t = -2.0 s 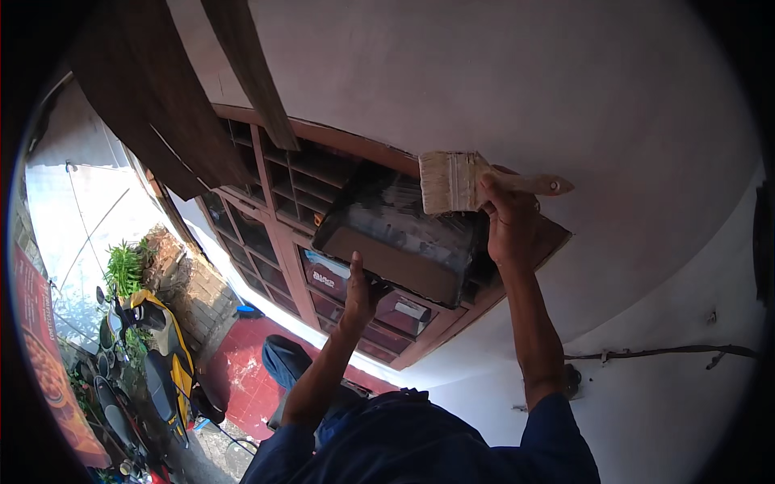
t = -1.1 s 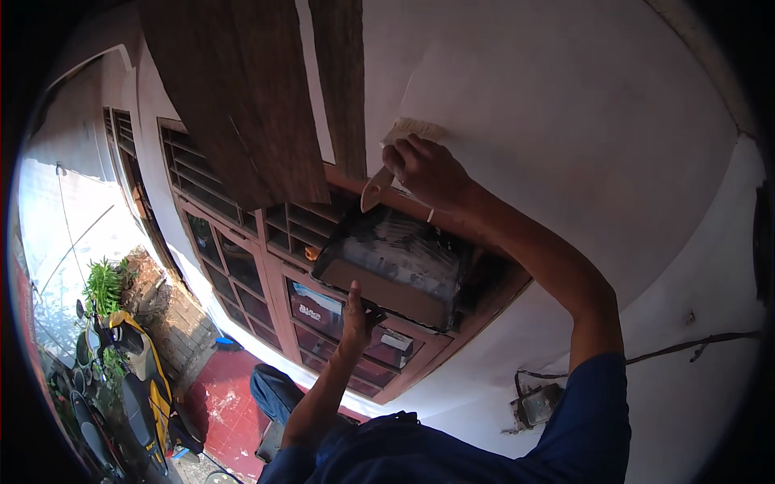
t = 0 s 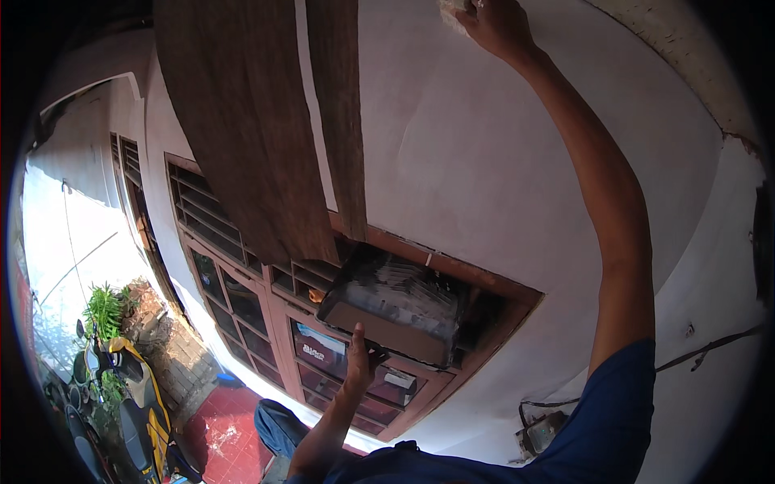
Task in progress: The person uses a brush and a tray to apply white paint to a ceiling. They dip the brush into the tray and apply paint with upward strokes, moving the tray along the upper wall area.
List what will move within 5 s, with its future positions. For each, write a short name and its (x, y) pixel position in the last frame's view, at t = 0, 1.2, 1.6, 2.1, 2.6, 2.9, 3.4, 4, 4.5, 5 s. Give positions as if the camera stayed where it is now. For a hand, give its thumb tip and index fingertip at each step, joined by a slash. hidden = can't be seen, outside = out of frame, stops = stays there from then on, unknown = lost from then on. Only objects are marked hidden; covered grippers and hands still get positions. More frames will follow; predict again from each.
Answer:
wide wooden-handled paintbrush: (457, 10) (385, 121) (389, 123) (447, 83) (406, 264) (472, 198) (418, 299) (429, 301) (446, 292) (441, 212)
right hand: (459, 12)/(465, 5) (403, 118)/(390, 109) (404, 126)/(392, 112) (443, 99)/(452, 87) (416, 266)/(408, 250) (460, 202)/(464, 192) (412, 314)/(415, 305) (425, 303)/(426, 297) (443, 293)/(443, 285) (434, 222)/(443, 215)

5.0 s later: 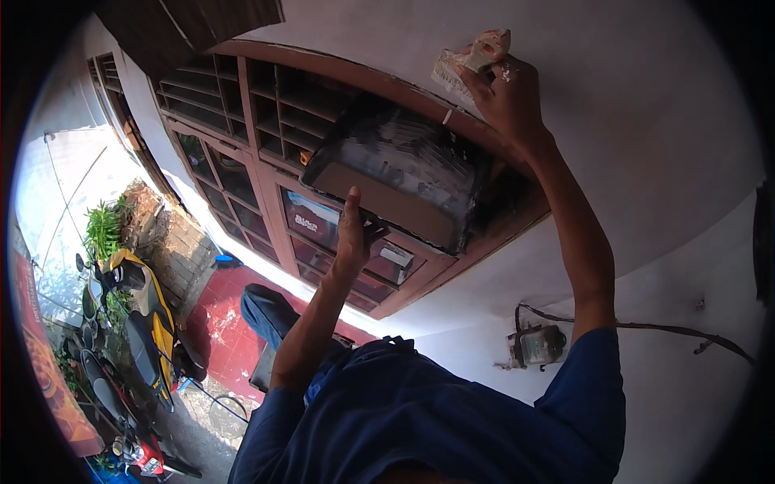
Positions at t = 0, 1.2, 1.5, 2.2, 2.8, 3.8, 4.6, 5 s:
wide wooden-handled paintbrush: (471, 60) (455, 76) outside outside (453, 59) (481, 87) (459, 37) (465, 10)
right hand: (460, 71)/(473, 65) (442, 83)/(450, 72) outside outside (464, 69)/(448, 47) (481, 100)/(478, 81) (446, 45)/(448, 35) (449, 23)/(458, 8)

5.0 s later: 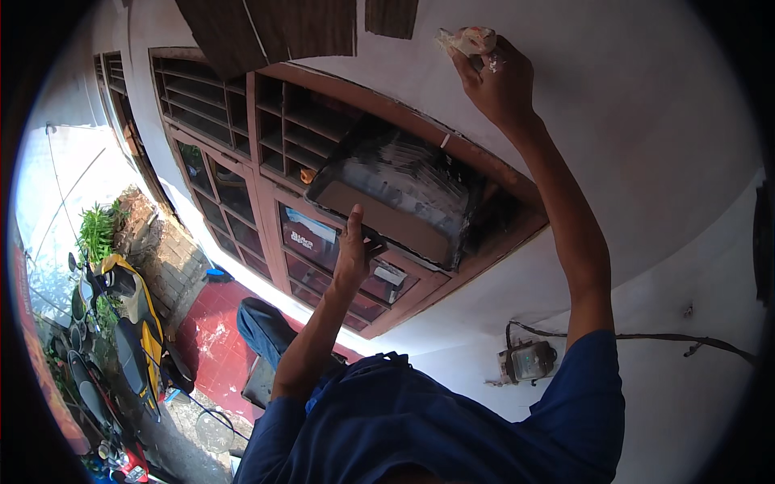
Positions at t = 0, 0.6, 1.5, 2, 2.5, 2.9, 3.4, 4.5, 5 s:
wide wooden-handled paintbrush: (467, 41) (490, 19) (503, 150) (611, 9) (482, 67) (502, 7) outside (421, 193) (472, 195)
right hand: (452, 54)/(461, 39) (508, 7)/outside (500, 144)/(504, 131) (608, 0)/outside (474, 80)/(475, 58) (512, 10)/outside outside (411, 209)/(426, 203) (478, 193)/(476, 184)

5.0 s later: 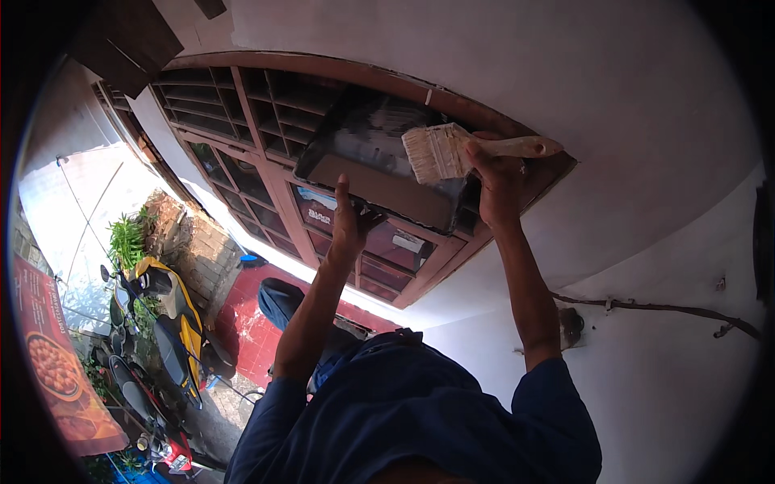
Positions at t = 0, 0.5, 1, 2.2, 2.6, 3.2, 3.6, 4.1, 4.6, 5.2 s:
wide wooden-handled paintbrush: (465, 150) (473, 169) (521, 155) (621, 92) hidden (594, 118) hidden hidden (546, 85) hidden
right hand: (469, 147)/(469, 138) (489, 165)/(487, 162) (541, 156)/(536, 143) (621, 97)/(621, 73) unknown

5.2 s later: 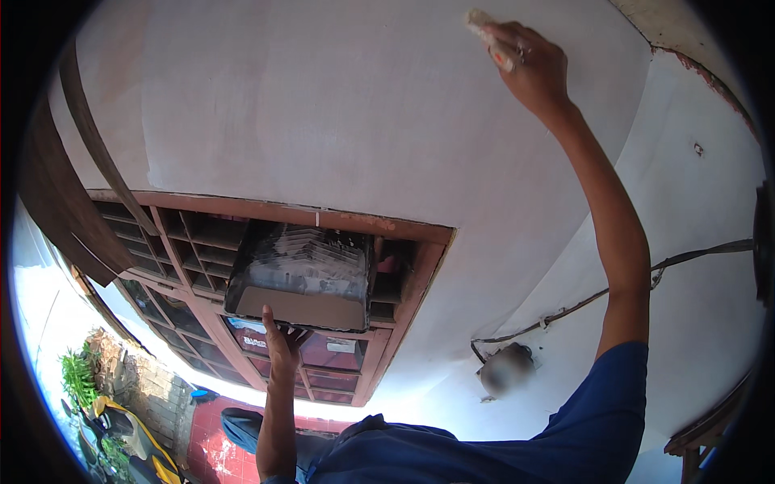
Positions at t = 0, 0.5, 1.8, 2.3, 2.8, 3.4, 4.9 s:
wide wooden-handled paintbrush: (492, 40) (515, 86) (484, 228) (430, 340) (417, 362) (406, 380) (386, 395)
black plastic paint tray: (300, 276) (301, 277) (303, 277) (299, 280) (301, 281) (302, 275) (271, 283)
left hand: (261, 310)/(287, 304) (260, 310)/(282, 303) (265, 307)/(293, 303) (258, 304)/(289, 303) (248, 308)/(290, 304) (269, 301)/(297, 306) (222, 287)/(242, 283)
right hand: (489, 48)/(483, 29) (507, 95)/(507, 83) (486, 230)/(494, 216) (443, 340)/(437, 333) (428, 363)/(423, 356) (416, 381)/(412, 374) (397, 397)/(395, 391)

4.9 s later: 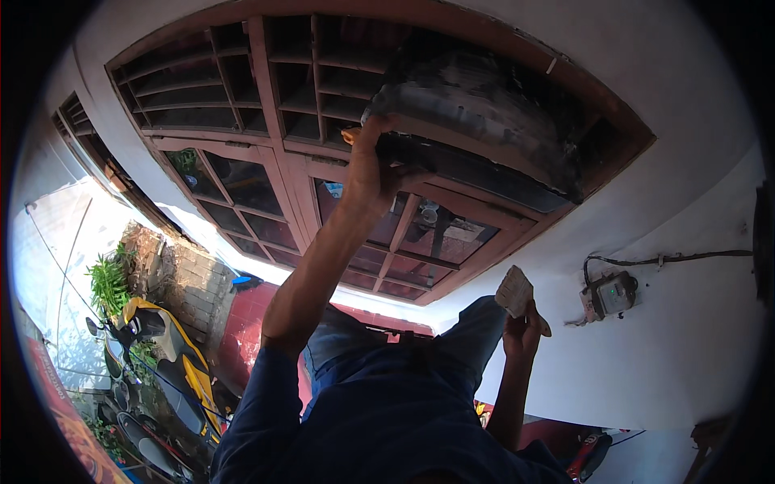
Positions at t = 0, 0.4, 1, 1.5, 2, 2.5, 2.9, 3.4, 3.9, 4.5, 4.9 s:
wide wooden-handled paintbrush: (519, 299) (504, 291) (508, 275) (500, 264) (523, 259) (546, 255) (588, 259) (535, 139) (462, 114) (484, 91) (497, 126)
black plastic paint tray: (475, 125) (432, 115) (426, 115) (421, 110) (423, 132) (427, 128) (431, 124) (437, 122) (420, 112) (422, 112) (425, 116)
left hand: (391, 116)/(407, 122) (329, 104)/(353, 112) (325, 107)/(351, 113) (353, 114)/(394, 128) (336, 152)/(374, 160) (352, 150)/(392, 165) (373, 152)/(408, 172) (383, 143)/(414, 169) stops
right hand: (535, 303)/(529, 296) (521, 293)/(516, 285) (523, 276)/(517, 270) (517, 261)/(511, 255) (527, 265)/(518, 259) (551, 268)/(547, 261) (599, 268)/(594, 257) (529, 135)/(541, 132) (444, 130)/(452, 117) (473, 92)/(486, 84) (492, 124)/(504, 124)

